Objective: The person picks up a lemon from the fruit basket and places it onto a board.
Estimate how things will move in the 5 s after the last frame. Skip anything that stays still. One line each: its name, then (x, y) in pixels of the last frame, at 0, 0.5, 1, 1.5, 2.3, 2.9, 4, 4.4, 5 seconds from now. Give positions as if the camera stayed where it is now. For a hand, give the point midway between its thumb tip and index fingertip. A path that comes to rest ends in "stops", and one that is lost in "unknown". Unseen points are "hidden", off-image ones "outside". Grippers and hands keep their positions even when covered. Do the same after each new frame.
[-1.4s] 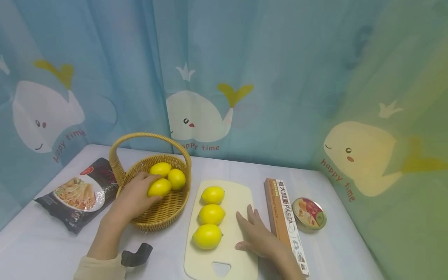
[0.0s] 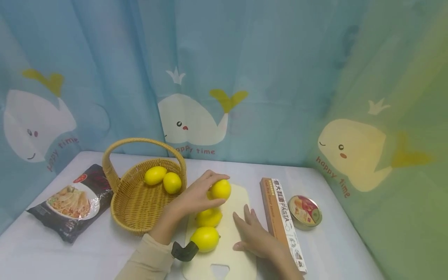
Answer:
yellow lemon: (220, 190) (223, 194) (226, 197) (227, 200) (228, 204) (228, 203) stops
left hand: (234, 189) (236, 193) (237, 198) (239, 199) (238, 199) (237, 198) (235, 197) (235, 197) (223, 196)

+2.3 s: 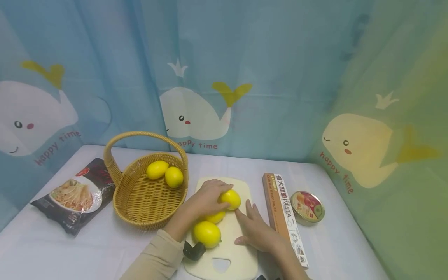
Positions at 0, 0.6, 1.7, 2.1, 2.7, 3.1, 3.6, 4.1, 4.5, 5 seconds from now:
left hand: (240, 195) (239, 194) (237, 193) (237, 193) (225, 191) (184, 184) (184, 176) (182, 181) stops

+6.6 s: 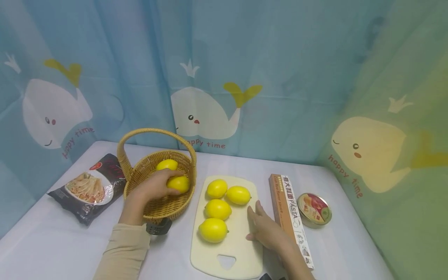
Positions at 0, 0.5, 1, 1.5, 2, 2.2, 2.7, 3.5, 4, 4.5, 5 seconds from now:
yellow lemon: (178, 184) (176, 182) (177, 181) (182, 187) (198, 200) (208, 204) (226, 209) (239, 216) stops
left hand: (191, 184) (188, 182) (190, 181) (195, 188) (210, 202) (219, 206) (239, 211) (252, 214) stops

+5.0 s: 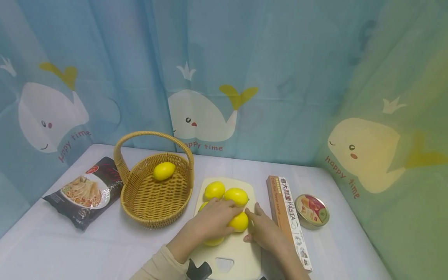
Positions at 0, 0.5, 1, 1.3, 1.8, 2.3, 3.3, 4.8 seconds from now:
left hand: (249, 219) (248, 217) (247, 216) (245, 215) (237, 206) (189, 179) (177, 167) (173, 175)

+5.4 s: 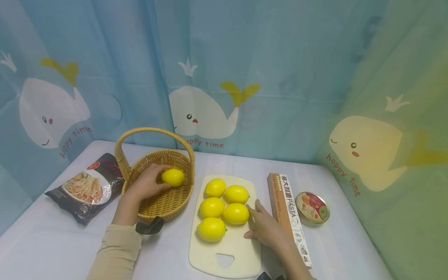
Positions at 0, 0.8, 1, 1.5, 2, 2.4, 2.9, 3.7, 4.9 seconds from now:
yellow lemon: (173, 177) (174, 183) (175, 185) (175, 186) (171, 186) (175, 188) (186, 193) (205, 206) (239, 228)
left hand: (179, 176) (186, 183) (187, 184) (188, 186) (185, 185) (189, 187) (199, 194) (216, 207) (251, 229)

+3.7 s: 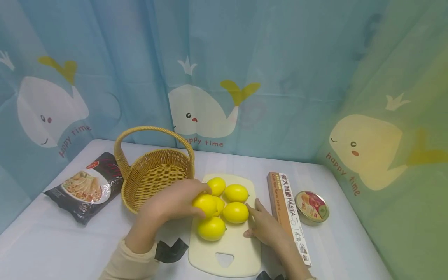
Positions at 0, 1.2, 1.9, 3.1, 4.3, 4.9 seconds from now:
yellow lemon: (205, 205) (239, 227) (239, 232) (237, 239) (235, 236) hidden
left hand: (216, 206) (251, 228) (252, 234) (247, 239) (240, 237) unknown

